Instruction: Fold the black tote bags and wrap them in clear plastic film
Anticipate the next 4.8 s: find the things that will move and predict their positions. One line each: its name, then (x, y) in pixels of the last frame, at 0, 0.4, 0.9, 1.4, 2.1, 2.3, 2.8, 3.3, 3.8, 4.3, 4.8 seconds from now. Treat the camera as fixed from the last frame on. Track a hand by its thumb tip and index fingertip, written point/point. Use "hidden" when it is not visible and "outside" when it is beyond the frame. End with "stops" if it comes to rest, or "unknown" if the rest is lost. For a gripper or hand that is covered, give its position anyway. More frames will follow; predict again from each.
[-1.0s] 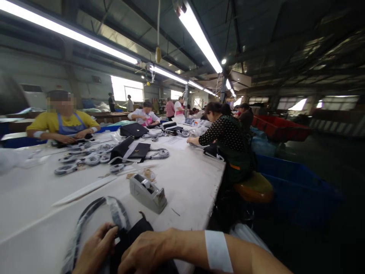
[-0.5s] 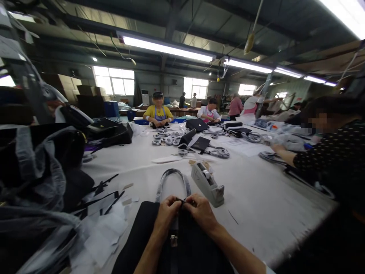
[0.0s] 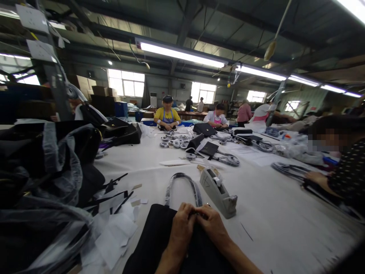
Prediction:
black tote bag: (180, 251) (181, 245) (182, 245) (181, 245) (183, 246) (182, 247) (181, 248) (187, 254) (187, 268) outside outside
plastic-wrapped bag charm: hidden hidden hidden hidden hidden hidden hidden hidden hidden (195, 213) (195, 221)
left hand: (193, 214)/(197, 216) (195, 218)/(198, 214) (199, 218)/(198, 220) (196, 214)/(195, 215) (193, 219)/(199, 218) (192, 220)/(198, 220) (190, 217)/(194, 220) (195, 212)/(194, 218) (193, 215)/(192, 221) (192, 213)/(187, 219) (194, 224)/(194, 227)
right hand: (196, 216)/(190, 212) (198, 211)/(197, 210) (202, 213)/(199, 212) (198, 211)/(199, 214) (196, 218)/(197, 217) (198, 218)/(200, 218) (197, 216)/(195, 217) (200, 213)/(196, 208) (197, 220)/(194, 211) (203, 214)/(199, 208) (199, 220)/(196, 215)

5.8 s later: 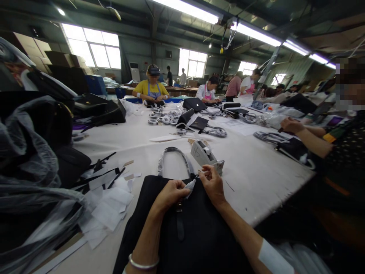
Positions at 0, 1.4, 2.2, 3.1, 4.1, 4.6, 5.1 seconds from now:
black tote bag: (182, 228) (179, 232) (181, 233) (184, 215) stops
plastic-wrapped bag charm: (190, 186) (195, 198) stops
thin black strip: (116, 178) (116, 178) (116, 178) (116, 178) (110, 163) (112, 165) (112, 165)
left hand: (191, 191)/(185, 192) (172, 172)/(174, 175) (166, 171)/(168, 168) (128, 195)/(132, 190) (106, 160)/(107, 158) (144, 180)/(143, 170) (144, 179)/(145, 171)
right hand: (201, 171)/(203, 167) (193, 190)/(191, 176) (168, 177)/(163, 170) (149, 210)/(144, 190) (148, 210)/(145, 190) (148, 209)/(145, 188) (164, 179)/(158, 169)

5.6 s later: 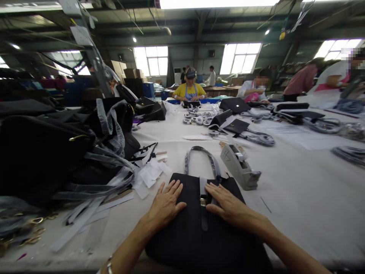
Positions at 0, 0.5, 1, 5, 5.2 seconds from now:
black tote bag: (204, 221) (202, 197) (199, 175) (209, 175) (210, 177)
left hand: (184, 203)/(184, 186) (192, 159)/(191, 155) (186, 149)/(190, 148) unknown
right hand: (207, 207)/(203, 190) (204, 157)/(203, 153) (208, 144)/(204, 146) (194, 148)/(197, 149) (193, 149)/(196, 149)

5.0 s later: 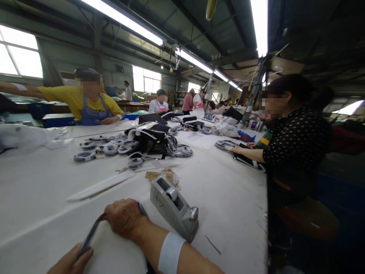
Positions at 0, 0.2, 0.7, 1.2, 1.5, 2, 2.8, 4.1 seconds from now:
black tote bag: (140, 266) (143, 270) (148, 273) outside outside outside outside outside
small brown paper strip: outside outside outside outside outside outside hidden (77, 214)
right hand: (101, 218)/(109, 213) (99, 221)/(107, 215) (100, 221)/(100, 214) (105, 222)/(107, 224) (108, 221)/(109, 220) (108, 222)/(112, 218) (107, 220)/(109, 219) (70, 232)/(77, 235)

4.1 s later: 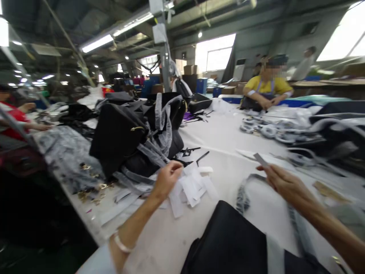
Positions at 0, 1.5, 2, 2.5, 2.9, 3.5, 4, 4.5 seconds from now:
small brown paper strip: (261, 160) hidden hidden (262, 190) outside (327, 212) (297, 190) (277, 189)
coiled plastic-wrapped strap: (268, 131) (281, 126) (279, 127) (293, 145) (326, 257) (297, 221) (283, 191) (267, 177)
left hand: (184, 169)/(185, 168) (271, 139)/(279, 132) (271, 136)/(269, 133) (264, 155)/(274, 155) (262, 217)/(287, 223) (275, 207)/(279, 203) (270, 190)/(277, 189) (263, 179)/(262, 172)

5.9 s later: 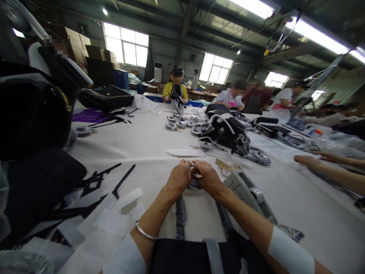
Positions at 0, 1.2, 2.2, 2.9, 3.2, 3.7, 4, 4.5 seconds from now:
black tote bag: (208, 259) (211, 246) (200, 256) (199, 251) (201, 247) (206, 238) (208, 245) (204, 247)
small brown paper strip: (197, 175) (189, 183) hidden hidden hidden hidden hidden hidden
coiled plastic-wrapped strap: (194, 178) (187, 183) (188, 188) (192, 189) (193, 190) (191, 190) (186, 188) (184, 188)
left hand: (189, 171)/(192, 168) (190, 165)/(190, 164) (186, 169)/(186, 174) (196, 183)/(193, 176) (194, 185)/(193, 176) (190, 184)/(190, 180) (187, 180)/(187, 175) (186, 176)/(186, 177)
right hand: (194, 174)/(193, 175) (192, 174)/(187, 172) (191, 176)/(188, 177) (194, 181)/(195, 175) (195, 181)/(194, 180) (192, 180)/(194, 179) (190, 175)/(188, 176) (190, 178)/(183, 175)

